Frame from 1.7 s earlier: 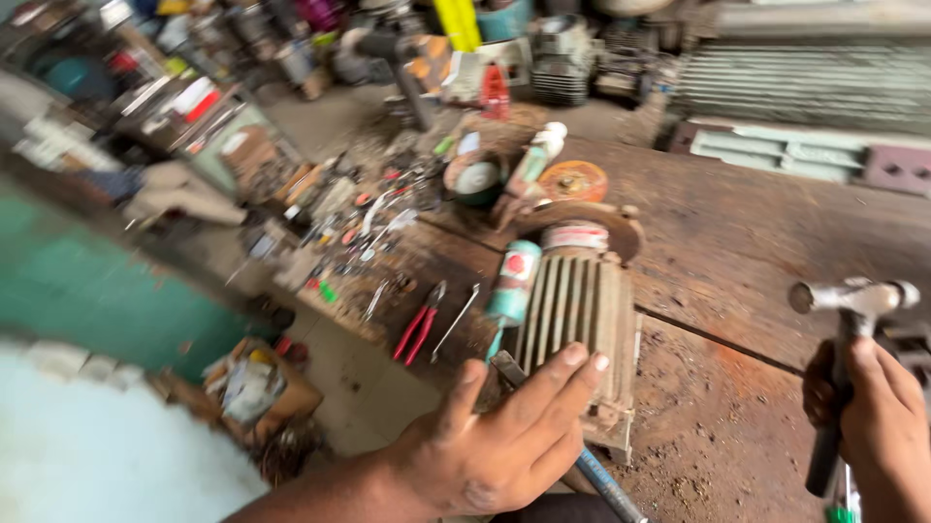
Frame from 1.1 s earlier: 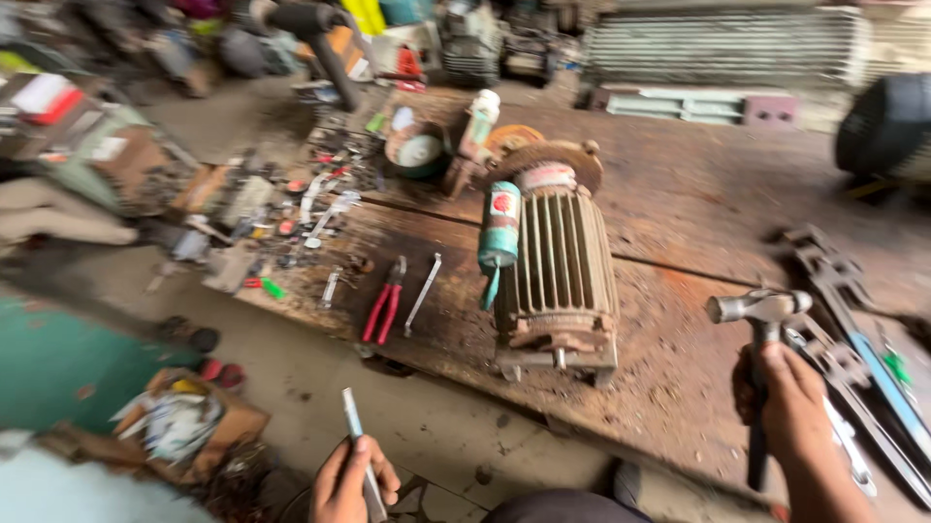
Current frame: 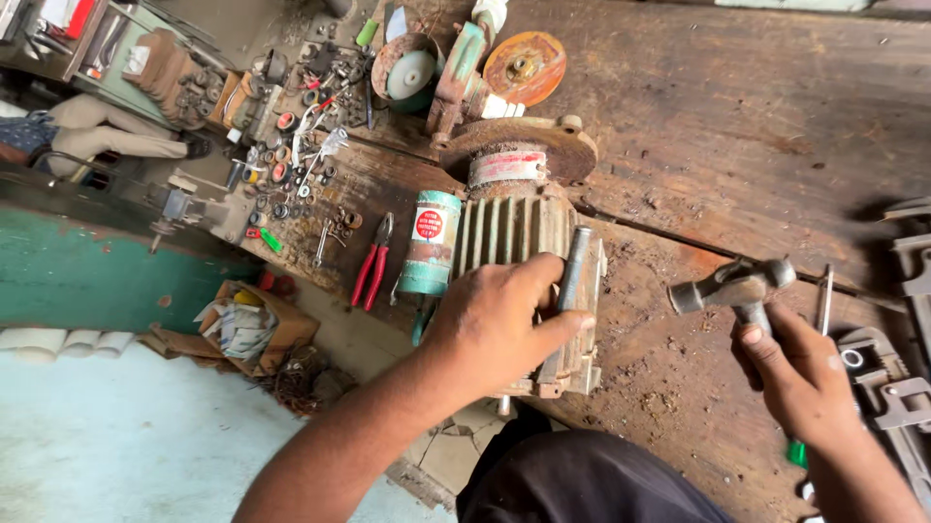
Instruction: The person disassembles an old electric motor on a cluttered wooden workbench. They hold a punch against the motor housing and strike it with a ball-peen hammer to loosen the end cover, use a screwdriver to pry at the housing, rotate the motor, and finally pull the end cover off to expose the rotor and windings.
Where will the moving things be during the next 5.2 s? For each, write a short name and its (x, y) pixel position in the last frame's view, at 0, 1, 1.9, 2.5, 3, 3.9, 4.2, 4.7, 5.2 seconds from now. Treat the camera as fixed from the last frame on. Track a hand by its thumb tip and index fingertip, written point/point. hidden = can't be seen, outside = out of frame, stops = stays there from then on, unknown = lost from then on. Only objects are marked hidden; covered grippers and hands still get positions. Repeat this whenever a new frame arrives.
ball-peen hammer: (752, 312) (700, 194) (677, 178) (758, 101) (815, 97) (815, 245) (789, 278) (733, 278) (701, 229)
steel punch: (570, 291) (579, 301) (567, 311) (569, 314) (567, 321) (526, 300) (403, 316) (436, 303) (440, 299)
left hand: (589, 322)/(553, 289) (592, 342)/(559, 311) (579, 350)/(547, 322) (581, 358)/(546, 330) (573, 365)/(538, 344) (542, 347)/(516, 329) (418, 323)/(424, 314) (454, 329)/(443, 284) (445, 310)/(453, 289)
right hand: (745, 330)/(738, 341) (734, 202)/(712, 201) (725, 149)/(714, 180) (753, 166)/(741, 141) (832, 102)/(784, 159) (852, 246)/(801, 267) (810, 271)/(771, 295) (734, 300)/(732, 313) (701, 260)/(696, 243)

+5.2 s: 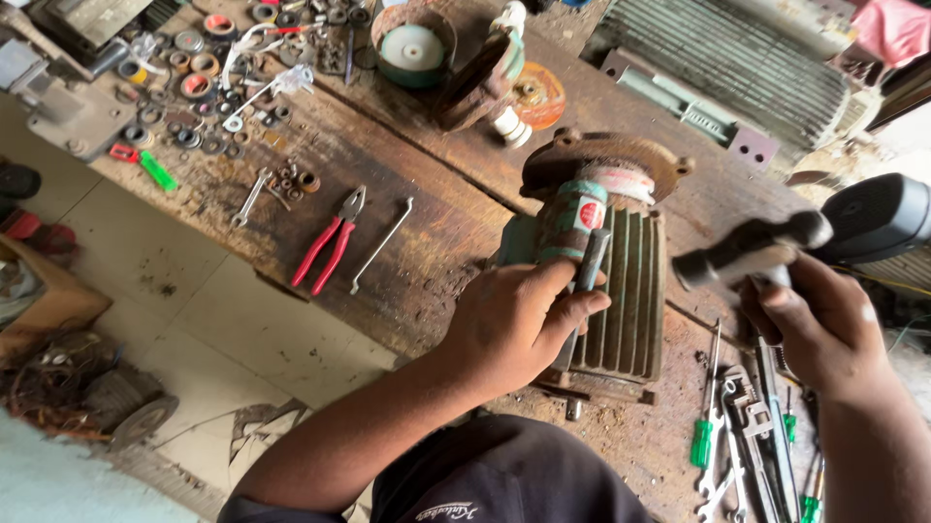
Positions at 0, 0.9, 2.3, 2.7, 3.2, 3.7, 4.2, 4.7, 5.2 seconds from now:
ball-peen hammer: (765, 273) (677, 153) (691, 379) (626, 396) (560, 396) (569, 411) (552, 425) (567, 417) (560, 425)
steel punch: (582, 291) (593, 304) (356, 314) (385, 420) (445, 464) (395, 517) (422, 508) (402, 506) (412, 494)
left hand: (606, 302)/(590, 283) (613, 316)/(570, 329) (379, 306)/(383, 307) (392, 369)/(408, 381) (412, 400)/(443, 376) (368, 446)/(375, 431) (418, 454)/(408, 422) (389, 448)/(389, 436) (404, 434)/(402, 417)
right hand: (777, 296)/(742, 282) (718, 181)/(685, 164) (694, 359)/(673, 377) (625, 397)/(608, 386) (586, 414)/(570, 419) (597, 423)/(575, 426) (582, 438)/(562, 436) (593, 429)/(575, 434) (593, 435)/(572, 432)

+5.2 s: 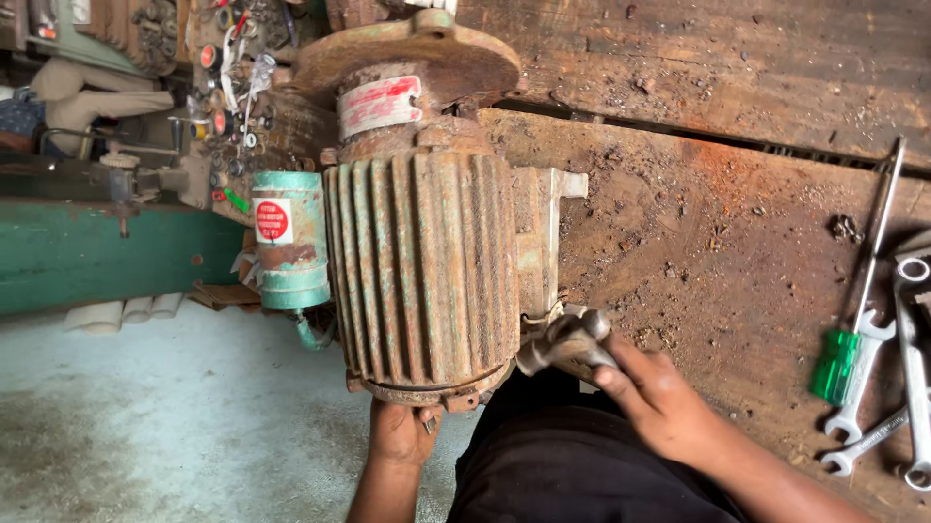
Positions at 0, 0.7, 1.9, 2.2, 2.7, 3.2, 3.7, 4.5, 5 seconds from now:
ball-peen hammer: (582, 350) (667, 296) (717, 277) stops
steel punch: (428, 421) (427, 411) (422, 190) (422, 190) (422, 190) (422, 190) (422, 190) (422, 190) hidden
long green-handled screwdriver: hidden hidden hidden hidden hidden hidden hidden (718, 431) (729, 328)
left hand: (401, 377)/(410, 358) (402, 373)/(411, 350) (359, 254)/(364, 240) (427, 368)/(425, 357) (436, 335)/(453, 346) (414, 359)/(435, 359) (395, 350)/(411, 347) (480, 419)/(497, 413) (422, 380)/(351, 345)
right hand: (606, 367)/(595, 357) (668, 329)/(657, 333) (603, 442)/(588, 412) (560, 404)/(573, 404) (440, 387)/(441, 369) (421, 265)/(433, 232) (418, 227)/(430, 192) (837, 511)/(855, 470) (863, 388)/(832, 343)

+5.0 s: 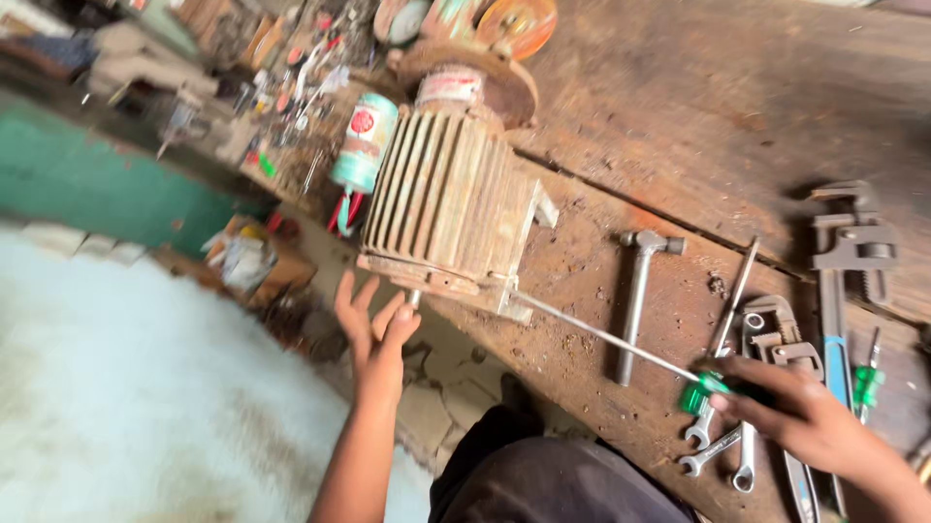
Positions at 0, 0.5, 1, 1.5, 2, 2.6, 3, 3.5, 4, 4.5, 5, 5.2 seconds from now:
long green-handled screwdriver: (640, 353) (599, 359) (582, 383) (573, 392) (558, 407) (573, 385) (536, 403) (519, 416) (561, 387) (569, 365) (560, 387) (552, 385)
left hand: (404, 314)/(353, 278) (403, 318)/(349, 273) (389, 312)/(345, 278) (384, 309)/(334, 273) (381, 303)/(338, 265) (366, 294)/(340, 252) (374, 290)/(338, 254) (375, 288)/(344, 249) (384, 270)/(360, 237) (356, 289)/(345, 250) (347, 294)/(379, 262) (360, 291)/(387, 264)
right hand: (722, 408)/(708, 377) (679, 389)/(653, 361) (664, 427)/(654, 397) (644, 445)/(640, 417) (620, 465)/(622, 433) (644, 443)/(645, 418) (596, 474)/(600, 446) (565, 497)/(563, 471) (613, 460)/(616, 426) (645, 419)/(633, 389) (619, 441)/(612, 419) (614, 451)/(611, 422)

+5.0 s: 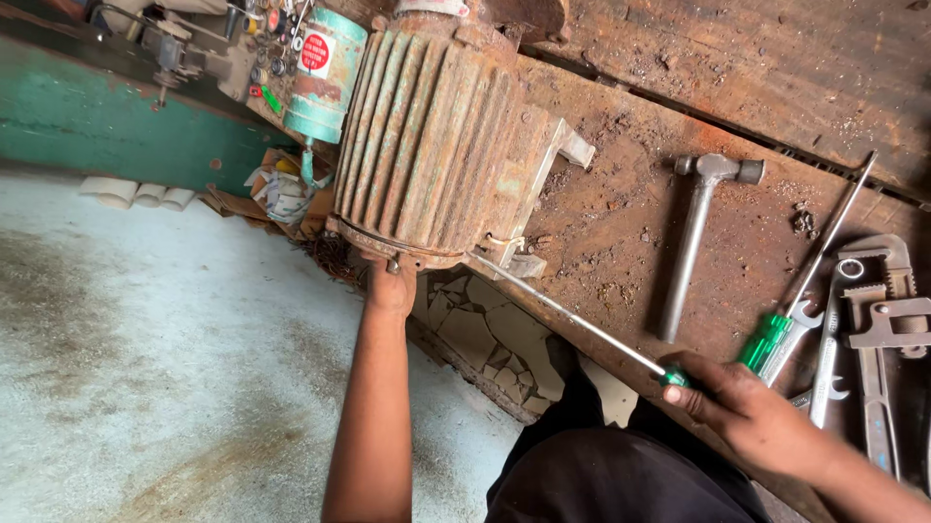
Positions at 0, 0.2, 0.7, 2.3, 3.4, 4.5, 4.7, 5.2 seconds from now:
long green-handled screwdriver: (599, 334) (591, 332) (592, 330) (463, 308) (399, 252) (409, 200) (408, 186) (405, 159)
left hand: (363, 244)/(397, 203) (376, 240)/(406, 204) (386, 230)/(413, 196) (384, 172)/(411, 159) (345, 240)/(403, 258) (341, 240)/(408, 228) (341, 244)/(409, 230) (339, 231)/(405, 203)
right hand: (664, 396)/(658, 367) (657, 405)/(657, 371) (647, 407)/(660, 377) (430, 357)/(450, 344) (354, 233)/(370, 235) (332, 58)/(364, 77) (319, 7)/(341, 4) (370, 110)/(382, 102)

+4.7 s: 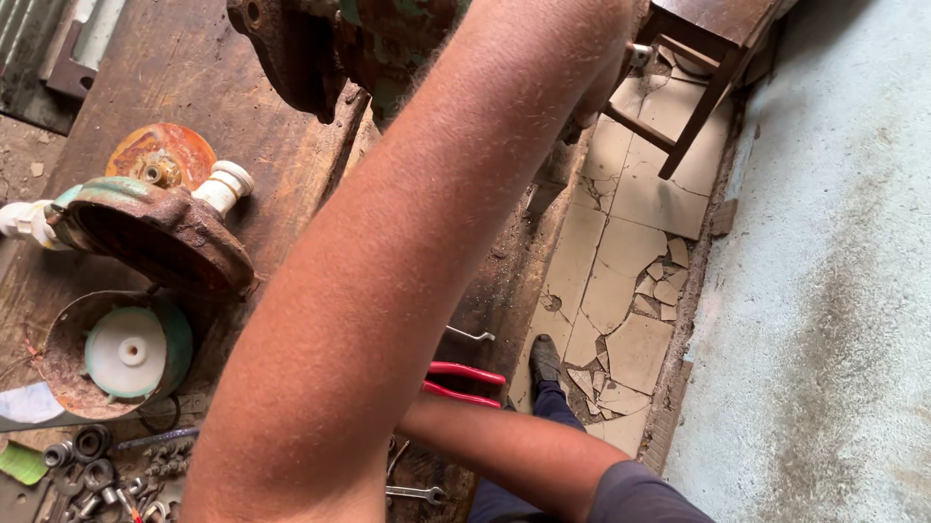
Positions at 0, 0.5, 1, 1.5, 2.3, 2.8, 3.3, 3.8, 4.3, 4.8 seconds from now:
long green-handled screwdriver: (509, 212) (469, 288) (473, 285) (457, 327) (423, 280) (460, 186) (558, 325) (562, 324) (605, 303) (459, 349)
left hand: (633, 118)/(580, 45) (617, 102)/(549, 44) (581, 74)/(494, 20) (581, 65)/(492, 60) (590, 64)/(508, 43) (579, 57)/(513, 39) (589, 54)/(526, 43) (579, 60)/(517, 56) (610, 37)/(561, 47) outside
right hand: (282, 363)/(284, 307) (411, 354)/(400, 336) (436, 325)/(419, 330) (430, 370)/(410, 367) (355, 342)/(340, 298) (271, 301)/(256, 293) (541, 368)/(532, 359) (554, 352)/(538, 348) (605, 331)/(586, 332) (450, 380)/(449, 365)

